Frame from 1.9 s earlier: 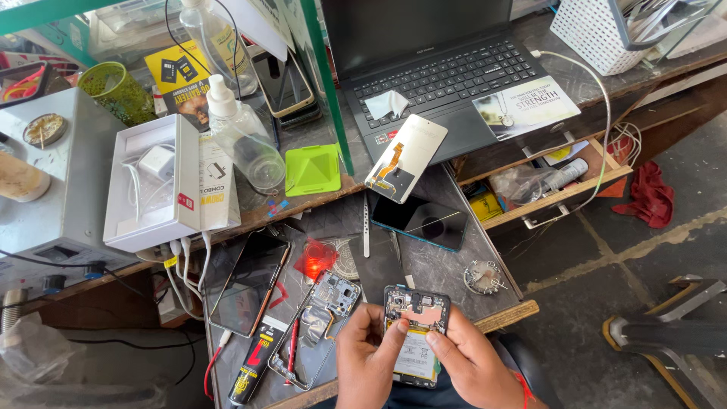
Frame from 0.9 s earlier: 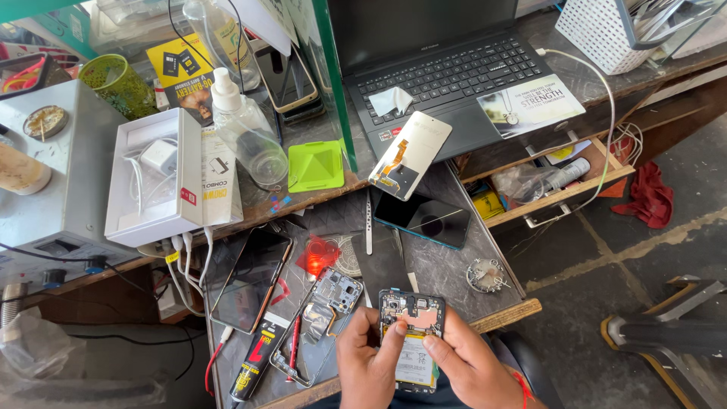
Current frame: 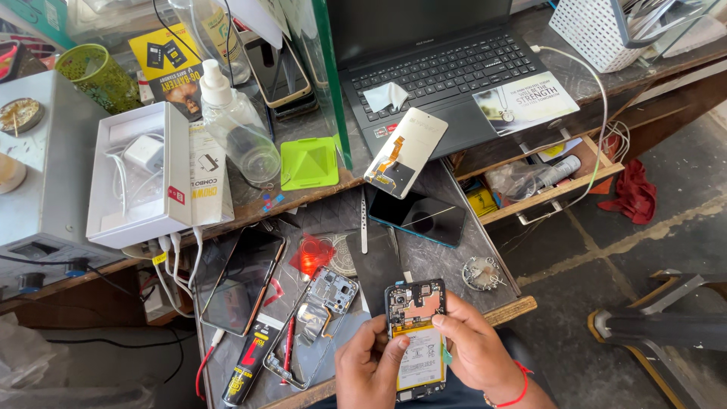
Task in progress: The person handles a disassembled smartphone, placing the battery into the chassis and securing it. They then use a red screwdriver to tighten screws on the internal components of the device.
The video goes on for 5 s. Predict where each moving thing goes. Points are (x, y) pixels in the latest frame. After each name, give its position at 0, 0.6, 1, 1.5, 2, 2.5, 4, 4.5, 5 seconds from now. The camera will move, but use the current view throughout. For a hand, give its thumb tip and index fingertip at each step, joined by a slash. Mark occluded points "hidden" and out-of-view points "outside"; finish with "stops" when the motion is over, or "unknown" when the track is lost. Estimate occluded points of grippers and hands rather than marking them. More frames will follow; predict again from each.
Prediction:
opened smartphone with battery and new screen: (417, 340) (417, 344) (419, 344) (408, 343) (396, 335) (395, 336) (402, 326) (430, 322) (434, 318)
left hand: (405, 338)/(396, 321) (404, 344)/(396, 328) (408, 351)/(397, 331) (392, 343)/(387, 327) (382, 336)/(375, 318) (381, 339)/(374, 322) (386, 355)/(381, 326) (388, 368)/(374, 338) (318, 359)/(310, 356)
right hand: (437, 318)/(416, 305) (437, 326)/(415, 310) (436, 327)/(418, 315) (447, 318)/(411, 301) (420, 345)/(404, 330) (423, 327)/(408, 333) (406, 369)/(408, 311) (448, 312)/(428, 307) (453, 308)/(430, 302)

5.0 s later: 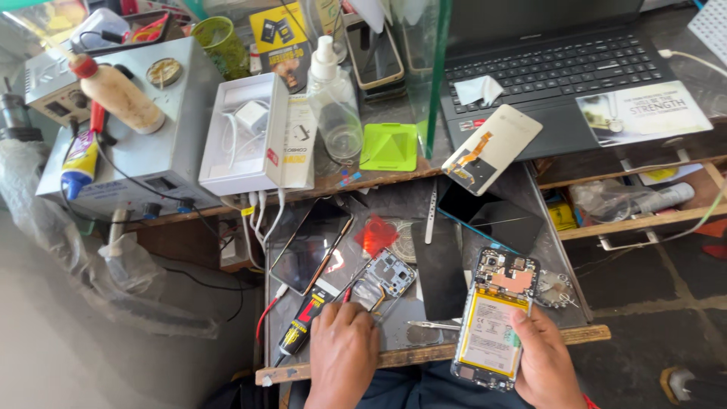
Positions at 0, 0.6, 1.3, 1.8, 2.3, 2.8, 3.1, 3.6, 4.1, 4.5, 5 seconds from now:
opened smartphone with battery and new screen: (495, 319) (470, 310) (455, 323) (446, 334) (447, 344) (447, 340) (449, 336) (451, 333) (455, 339) (457, 332) (461, 340)
silver-grey phone mid-frame: (370, 298) (413, 302) (455, 319) (446, 330) (473, 348) (473, 346) (476, 345) (481, 348) (489, 363) (481, 353) (468, 351)
left hand: (375, 328)/(369, 324) (376, 313)/(377, 308) (429, 330)/(418, 300) (429, 314)/(429, 313) (448, 337)/(439, 326) (445, 339)/(436, 326) (446, 337)/(438, 326) (451, 338)/(441, 324) (454, 352)/(445, 339) (450, 347)/(441, 333) (438, 347)/(432, 335)
right hand: (518, 315)/(493, 303) (499, 311)/(478, 283) (487, 323)/(468, 293) (499, 324)/(447, 310) (465, 334)/(454, 318) (468, 334)/(455, 313) (466, 333)/(456, 313) (467, 326)/(454, 308) (463, 354)/(463, 334) (468, 346)/(466, 324) (474, 346)/(468, 315)

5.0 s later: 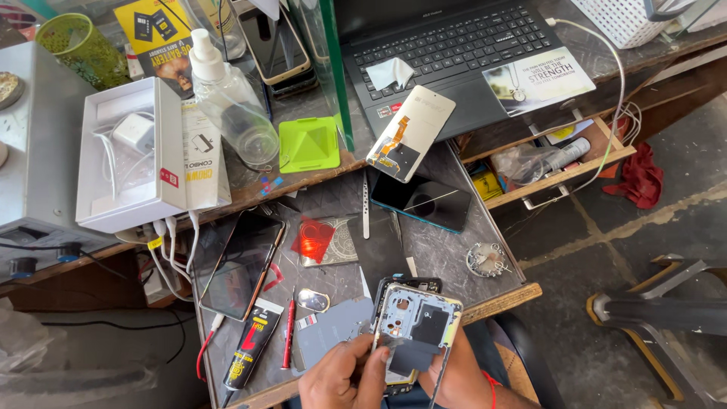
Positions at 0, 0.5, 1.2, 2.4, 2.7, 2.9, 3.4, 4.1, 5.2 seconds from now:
opened smartphone with battery and new screen: (404, 335) (398, 334) (404, 332) (412, 336) (414, 340) (418, 342) (398, 339) (391, 335) (382, 332)
silver-grey phone mid-frame: (412, 345) (420, 337) (422, 339) (430, 344) (429, 346) (433, 346) (400, 339) (391, 334) (382, 331)
left hand: (381, 351)/(372, 340) (396, 348)/(382, 318) (396, 353)/(384, 325) (404, 362)/(390, 330) (403, 364)/(389, 334) (405, 366)/(389, 336) (380, 339)/(364, 307) (370, 324)/(357, 301) (331, 366)/(338, 346)
right hand: (417, 339)/(408, 307) (414, 327)/(393, 317) (417, 335)/(399, 320) (438, 328)/(405, 322) (448, 332)/(407, 324) (453, 334)/(408, 328) (444, 308)/(399, 301) (419, 312)/(391, 297) (441, 290)/(411, 281)

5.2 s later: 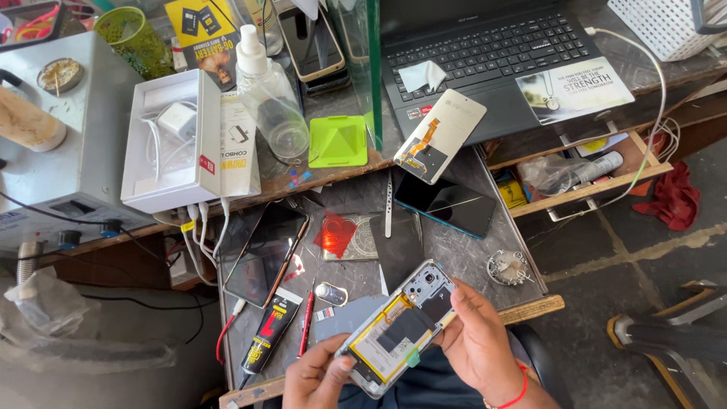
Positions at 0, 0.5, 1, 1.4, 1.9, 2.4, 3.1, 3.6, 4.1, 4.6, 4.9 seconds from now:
opened smartphone with battery and new screen: (398, 329) (388, 328) (385, 342) (391, 346) (381, 350) (386, 344) (389, 340) (404, 340) (408, 332) (401, 330) (395, 347)
silver-grey phone mid-frame: (398, 328) (388, 328) (385, 343) (391, 347) (381, 359) (387, 359) (393, 355) (409, 351) (408, 332) (401, 330) (395, 347)
left hand: (346, 359)/(353, 340) (342, 355)/(345, 324) (316, 358)/(337, 338) (322, 378)/(338, 349) (356, 373)/(338, 358) (379, 370)/(350, 349) (355, 366)/(338, 350) (347, 380)/(337, 355) (342, 357)/(334, 350) (359, 376)/(355, 351) (371, 408)/(357, 367)
right hand: (461, 292)/(430, 280) (453, 299)/(420, 288) (457, 317)/(427, 306) (465, 324)/(438, 315) (443, 350)/(430, 344) (414, 369)/(421, 342) (425, 353)/(432, 340) (453, 346)/(451, 328) (457, 319)/(448, 308) (436, 296)/(414, 268) (427, 305)/(392, 281)

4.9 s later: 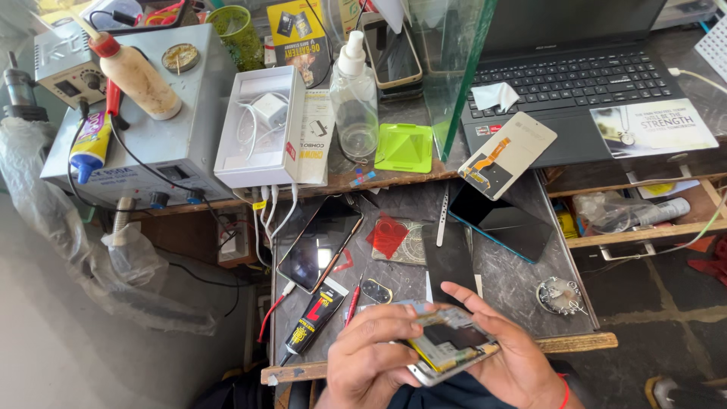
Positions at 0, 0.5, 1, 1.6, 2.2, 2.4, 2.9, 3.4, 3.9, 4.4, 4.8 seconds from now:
opened smartphone with battery and new screen: (448, 344) (452, 328) (451, 338) (444, 337) (462, 338) (457, 334) (451, 335) (421, 327) (428, 339) (413, 330) (408, 322)
silver-grey phone mid-frame: (448, 344) (452, 330) (451, 338) (444, 338) (462, 342) (456, 337) (451, 336) (422, 316) (428, 338) (413, 331) (408, 322)
left hand: (428, 390)/(417, 351) (398, 331)/(399, 321) (425, 344)/(411, 335) (442, 350)/(437, 331) (437, 346)/(437, 323) (436, 336)/(430, 320) (423, 335)/(414, 318) (420, 349)/(393, 302) (426, 345)/(419, 325) (394, 328)/(376, 297) (380, 339)/(345, 268)
right hand: (479, 313)/(443, 285) (496, 336)/(488, 319) (492, 340)/(489, 331) (477, 349)/(481, 341) (483, 351)/(483, 338) (483, 348)/(481, 328) (490, 353)/(489, 314) (443, 336)/(441, 318) (438, 354)/(440, 321) (444, 351)/(443, 328) (450, 343)/(445, 319)

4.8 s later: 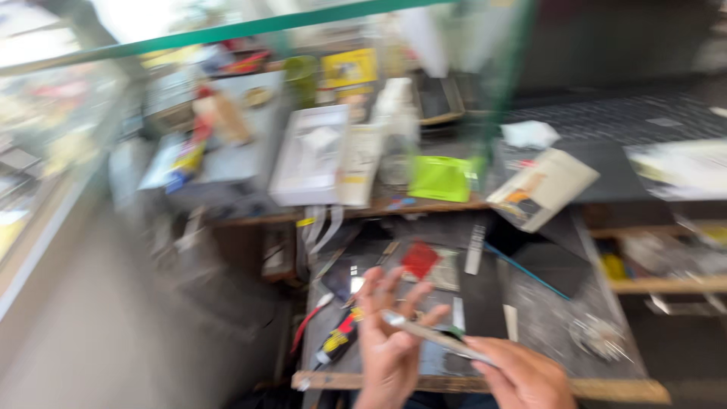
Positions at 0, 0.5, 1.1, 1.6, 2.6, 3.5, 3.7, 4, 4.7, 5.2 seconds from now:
opened smartphone with battery and new screen: (437, 339) (434, 297) (428, 304) (431, 300) (443, 308) (453, 317) (455, 315) (454, 315) (453, 309) (452, 308)
silver-grey phone mid-frame: (437, 339) (431, 295) (428, 304) (431, 300) (443, 308) (453, 317) (455, 315) (454, 315) (453, 309) (452, 308)
left hand: (407, 338)/(381, 276) (409, 322)/(431, 296) (377, 276)/(450, 283) (376, 259)/(458, 280) (396, 263)/(478, 296) (399, 278)/(483, 305) (399, 279)/(483, 304) (399, 279)/(484, 303) (398, 271)/(480, 299) (399, 267)/(480, 297)
right hand: (478, 365)/(474, 339) (431, 315)/(424, 291) (467, 314)/(449, 292) (467, 334)/(451, 310) (474, 343)/(458, 323) (487, 347)/(478, 325) (488, 345)/(479, 324) (488, 343)/(478, 321) (488, 339)/(474, 315) (484, 339)/(472, 311)

